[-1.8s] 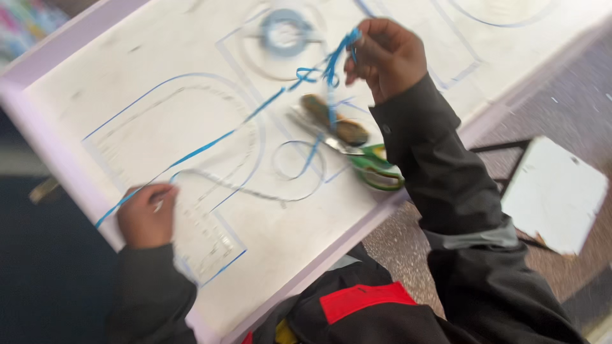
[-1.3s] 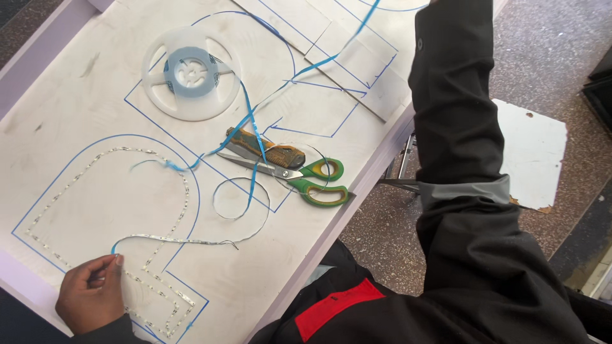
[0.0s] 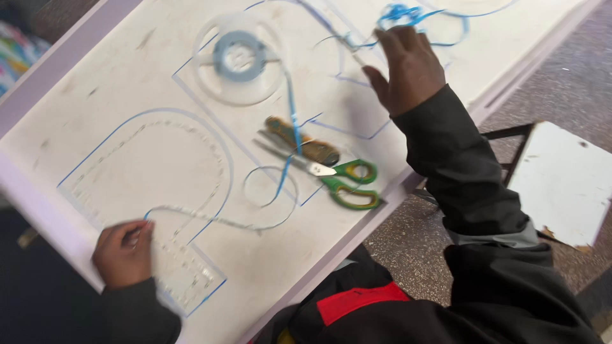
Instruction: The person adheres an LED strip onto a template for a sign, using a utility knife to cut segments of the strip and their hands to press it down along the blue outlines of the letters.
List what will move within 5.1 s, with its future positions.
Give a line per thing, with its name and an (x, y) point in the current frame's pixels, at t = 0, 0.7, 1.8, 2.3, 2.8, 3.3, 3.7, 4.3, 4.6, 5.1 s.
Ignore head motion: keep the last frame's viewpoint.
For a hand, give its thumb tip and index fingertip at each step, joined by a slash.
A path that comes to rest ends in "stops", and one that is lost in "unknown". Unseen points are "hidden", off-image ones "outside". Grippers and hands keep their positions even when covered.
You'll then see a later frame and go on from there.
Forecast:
LED strip with blue backing: (225, 222) (212, 210) (123, 207) (119, 226) (126, 225) (126, 227) (130, 224) (133, 224) (139, 220) (145, 210)
tangle of blue backing tape: (402, 16) (314, 64) stops
left hand: (148, 223)/(143, 223) (146, 202)/(139, 199) (143, 225)/(133, 214) (148, 265)/(133, 240) (158, 267)/(135, 236) (154, 265)/(115, 235) (146, 261)/(130, 229) (142, 254)/(131, 229) (140, 254)/(129, 230) (141, 252)/(126, 227)
right hand: (368, 67)/(376, 30) (163, 199)/(140, 186) (116, 218)/(104, 219) (108, 220)/(99, 226) (124, 217)/(125, 215) (136, 221)/(144, 219) (135, 218)/(140, 220) (148, 215)/(145, 218) (153, 208)/(153, 209) (163, 193)/(164, 195)

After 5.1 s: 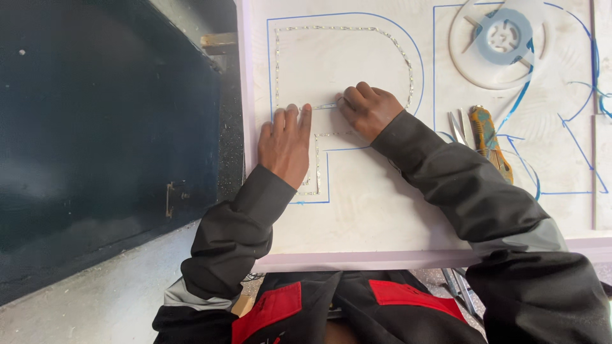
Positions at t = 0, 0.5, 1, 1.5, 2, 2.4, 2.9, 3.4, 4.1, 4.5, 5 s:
LED strip with blue backing: (328, 106) (333, 109) (344, 110) (327, 111) (349, 117) (360, 130) (360, 130) (361, 131) (332, 111) (342, 105) (359, 107)
left hand: (297, 136)/(307, 107) (296, 144)/(311, 108) (295, 143)/(310, 110) (296, 142)/(311, 111) (294, 142)/(310, 110) (295, 148)/(311, 110) stops
right hand: (349, 105)/(349, 107) (340, 111)/(342, 87) (357, 97)/(353, 94) (327, 108)/(327, 105) (329, 163)/(329, 151) (329, 217)/(315, 188) (333, 218)/(313, 195) (328, 220)/(309, 188) (336, 115)/(337, 102) (377, 106)/(379, 102) (414, 108)/(413, 107)

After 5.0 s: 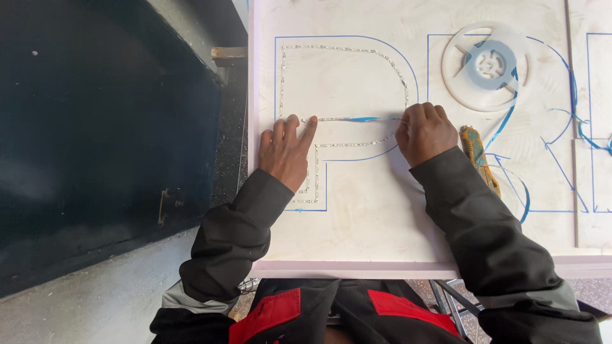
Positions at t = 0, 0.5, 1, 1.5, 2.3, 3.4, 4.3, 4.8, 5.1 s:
LED strip with blue backing: (359, 119) (374, 118) (390, 113) (407, 113) (427, 112) (385, 120) (383, 118) (381, 114) (379, 113)
left hand: (297, 155)/(313, 123) (306, 151)/(330, 122) (309, 146)/(345, 120) (333, 144)/(361, 121) (357, 140)/(380, 117) (356, 146)/(375, 121) stops
right hand: (410, 123)/(410, 121) (429, 119)/(428, 115) (469, 101)/(470, 101) (477, 102)/(480, 96) (510, 95)/(516, 90) (393, 118)/(397, 112) (391, 120)/(391, 115) (395, 105)/(383, 105) (389, 105)/(377, 104)

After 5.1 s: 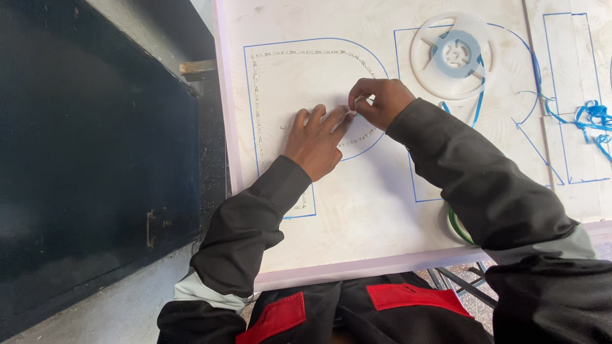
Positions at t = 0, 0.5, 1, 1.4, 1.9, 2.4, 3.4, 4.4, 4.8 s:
LED strip with blue backing: (354, 110) (351, 105) (360, 105) (381, 106) (375, 102) (363, 101) (362, 87) (361, 66) (372, 65)
left hand: (334, 145)/(350, 120) (333, 145)/(348, 122) (333, 147)/(350, 120) (334, 143)/(360, 114) (335, 142)/(365, 114) (341, 137)/(364, 114) (336, 127)/(370, 101) (341, 113)/(367, 84) (344, 112)/(369, 84)
right hand: (362, 102)/(350, 101) (358, 102)/(354, 96) (369, 108)/(364, 105) (386, 107)/(389, 106) (376, 96)/(383, 92) (361, 86)/(370, 86) (346, 62)/(351, 55) (341, 24)/(346, 20) outside

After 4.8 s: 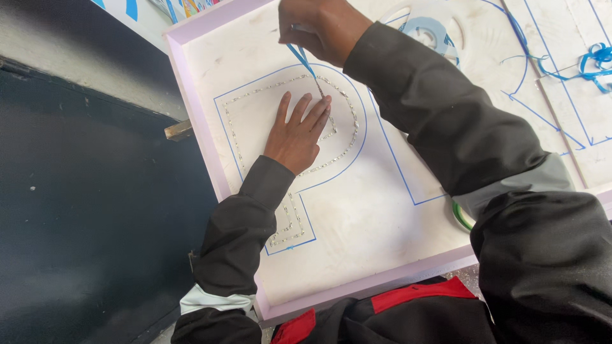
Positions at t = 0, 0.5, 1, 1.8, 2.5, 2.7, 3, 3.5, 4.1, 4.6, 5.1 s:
LED strip with blue backing: (320, 91) (325, 103) (328, 106) (324, 79) (320, 83) (315, 82) (312, 80) (299, 91) (292, 90) (284, 90) (266, 95)
left hand: (314, 136)/(328, 105) (302, 98)/(321, 82) (324, 86)/(313, 90) (321, 85)/(307, 93) (316, 89)/(303, 101) (317, 88)/(303, 99) (316, 87)/(305, 96) (285, 89)/(270, 99) (271, 93)/(255, 97) (270, 96)/(254, 99) (247, 102)/(230, 108)
right hand: (279, 35)/(290, 37) (273, 30)/(278, 33) (335, 43)/(335, 20) (335, 109)/(322, 92) (333, 104)/(327, 91) (334, 106)/(327, 91) (332, 107)/(326, 88) (332, 103)/(322, 90) (332, 106)/(323, 90) (295, 121)/(309, 86) (282, 123)/(301, 92)

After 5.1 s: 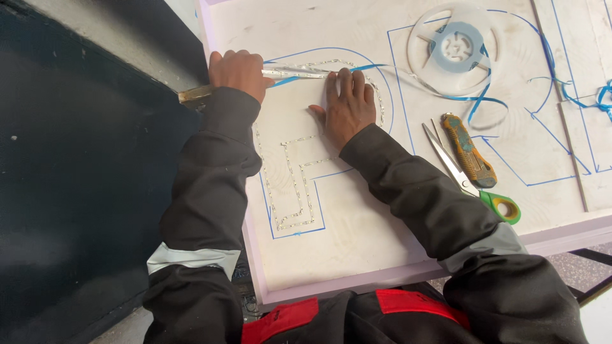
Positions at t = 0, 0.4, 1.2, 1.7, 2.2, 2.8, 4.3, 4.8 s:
LED strip with blue backing: (296, 73) (279, 70) (251, 72) (251, 100) (319, 77) (329, 76) (323, 77) (322, 76)
left hand: (273, 77)/(254, 81) (229, 90)/(235, 98) (193, 75)/(190, 75) (206, 108)/(205, 88) (297, 75)/(288, 72) (298, 60)/(290, 72) (291, 70)/(283, 82) (291, 69)/(284, 81)
right hand: (309, 105)/(335, 75) (293, 108)/(314, 72) (277, 109)/(296, 71) (264, 61)/(267, 21) (377, 68)/(365, 66) (366, 83)/(360, 76) (347, 104)/(354, 78) (341, 105)/(354, 76)

